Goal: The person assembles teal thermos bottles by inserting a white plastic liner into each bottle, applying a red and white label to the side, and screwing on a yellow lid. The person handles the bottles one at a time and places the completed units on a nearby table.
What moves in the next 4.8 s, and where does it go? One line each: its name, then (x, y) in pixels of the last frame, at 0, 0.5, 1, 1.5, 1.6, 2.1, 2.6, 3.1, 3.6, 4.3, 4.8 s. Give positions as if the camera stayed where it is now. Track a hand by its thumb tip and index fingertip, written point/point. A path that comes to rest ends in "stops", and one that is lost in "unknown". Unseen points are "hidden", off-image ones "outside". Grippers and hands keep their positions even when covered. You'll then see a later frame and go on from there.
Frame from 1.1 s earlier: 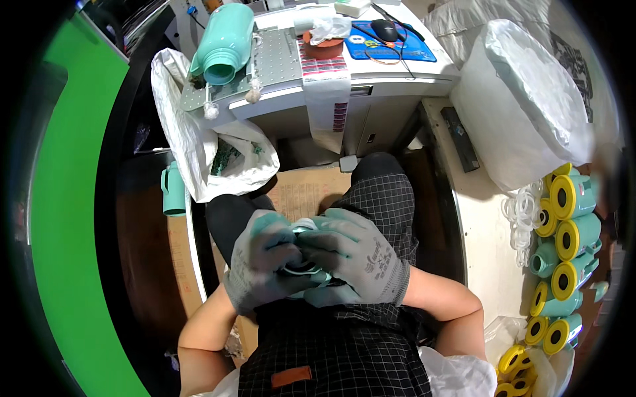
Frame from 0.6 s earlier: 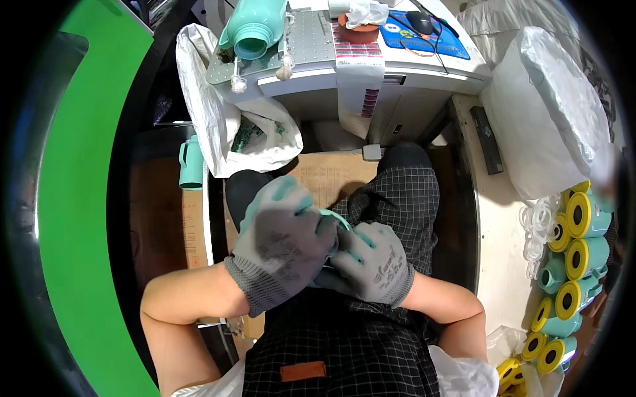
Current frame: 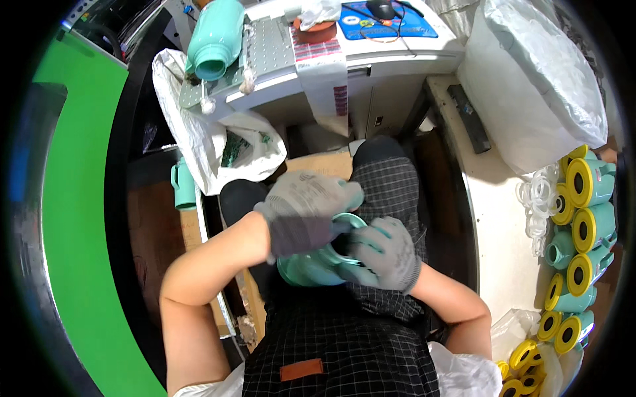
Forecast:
teal thermos bottle: (318, 258) (340, 231) (340, 231) (340, 231) (340, 231) (327, 228) (313, 243) (340, 213) (343, 53) (201, 38) (218, 36)
teal thermos bottle: (217, 38) (217, 38) (217, 38) (217, 38) (217, 38) (217, 38) (217, 38) (217, 38) (192, 109) (270, 254) (307, 247)
small red and white label: hidden hidden (344, 89) (319, 142) (314, 155) (286, 222) (282, 240) (337, 174) (332, 19) hidden hidden
strip of label backing paper: (323, 84) (326, 78) (326, 66) (327, 88) stops
left hand: (346, 220)/(345, 201) (327, 105)/(327, 100) (339, 94)/(331, 77) (329, 173)/(325, 166) (340, 223)/(338, 205) (278, 226)/(280, 224) (278, 240)/(277, 242) (259, 168)/(226, 143) (204, 155)/(173, 134) (289, 257)/(268, 213) (271, 244)/(270, 195)
right hand: (342, 269)/(348, 251) (415, 160)/(413, 145) (348, 101)/(343, 94) (407, 132)/(399, 127) (422, 187)/(404, 195) (382, 284)/(400, 236) (367, 298)/(384, 248) (408, 253)/(411, 211) (403, 130)/(447, 78) (221, 67)/(206, 48) (396, 188)/(403, 168)

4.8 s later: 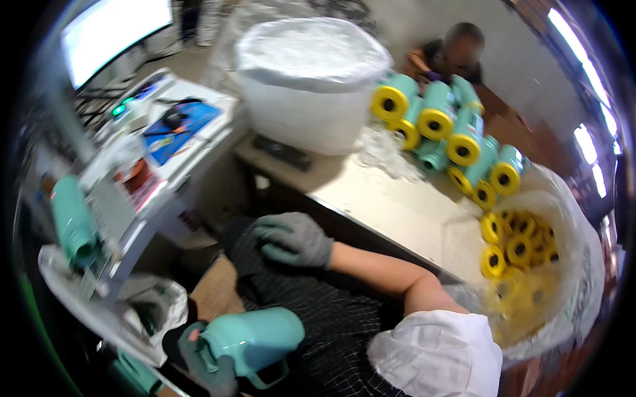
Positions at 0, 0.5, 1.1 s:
teal thermos bottle: (252, 341) (253, 330) (222, 314)
yellow lid: hidden (490, 216) (454, 193)
left hand: (227, 359)/(195, 327) (226, 321)/(195, 293) (165, 351)/(167, 340)
right hand: (269, 250)/(261, 233) (483, 217)/(493, 213) (450, 203)/(460, 192)

